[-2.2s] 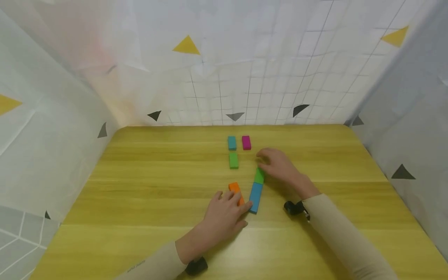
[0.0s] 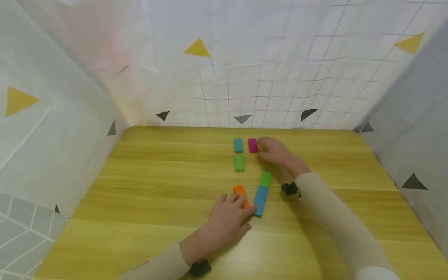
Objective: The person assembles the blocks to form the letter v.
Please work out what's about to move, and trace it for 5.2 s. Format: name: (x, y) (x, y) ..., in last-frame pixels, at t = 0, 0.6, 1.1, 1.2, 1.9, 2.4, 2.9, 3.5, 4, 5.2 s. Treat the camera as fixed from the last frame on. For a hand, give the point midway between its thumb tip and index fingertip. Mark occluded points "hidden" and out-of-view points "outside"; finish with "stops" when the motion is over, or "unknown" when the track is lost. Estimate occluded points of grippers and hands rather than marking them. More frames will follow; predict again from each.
magenta block: (253, 145) (252, 145) (253, 146) (253, 146) (253, 146) (254, 147) (255, 148) (257, 148) (259, 151) (265, 158)
right hand: (262, 149) (259, 150) (258, 151) (258, 151) (258, 150) (258, 150) (259, 150) (260, 152) (263, 154) (268, 160)

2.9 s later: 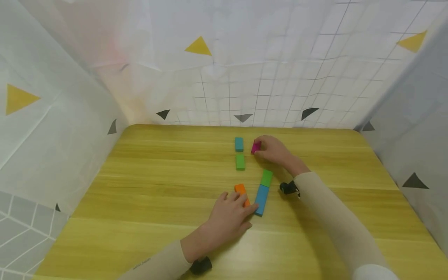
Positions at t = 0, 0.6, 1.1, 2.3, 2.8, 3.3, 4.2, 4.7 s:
magenta block: (256, 147) (258, 147) (260, 150) (266, 157) (267, 158) (268, 159) stops
right hand: (260, 149) (261, 151) (264, 153) (269, 159) (269, 161) (271, 162) stops

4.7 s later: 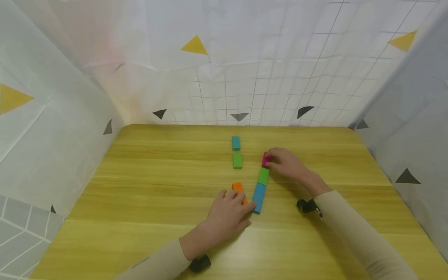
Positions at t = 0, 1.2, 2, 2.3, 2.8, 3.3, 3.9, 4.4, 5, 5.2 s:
left hand: (258, 214) (258, 214) (259, 214) (258, 214) (258, 214) (259, 214) (258, 204) (253, 192) (243, 174) (241, 171)

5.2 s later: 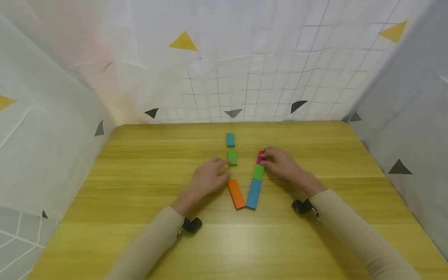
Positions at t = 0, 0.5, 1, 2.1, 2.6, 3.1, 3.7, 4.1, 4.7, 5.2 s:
left hand: (236, 168) (235, 162) (235, 160) (238, 158) (239, 159) (241, 160) (241, 160) (240, 160) (237, 162) (236, 164)

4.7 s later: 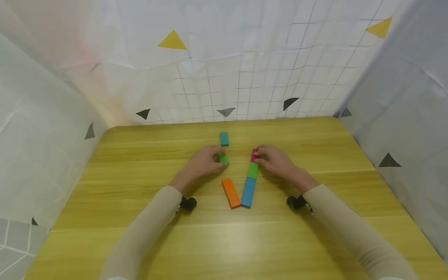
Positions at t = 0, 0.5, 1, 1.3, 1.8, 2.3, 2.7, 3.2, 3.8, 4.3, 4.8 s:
green block: (223, 159) (222, 161) (223, 164) (222, 167) (222, 169) stops
left hand: (231, 160) (230, 163) (229, 166) (229, 168) (229, 171) stops

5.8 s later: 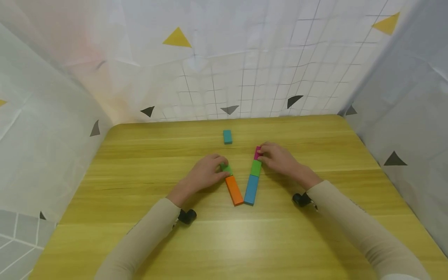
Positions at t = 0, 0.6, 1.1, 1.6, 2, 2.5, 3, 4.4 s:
left hand: (233, 171) (234, 171) (233, 172) (234, 169) (231, 164) (228, 156) (228, 150) (231, 141)

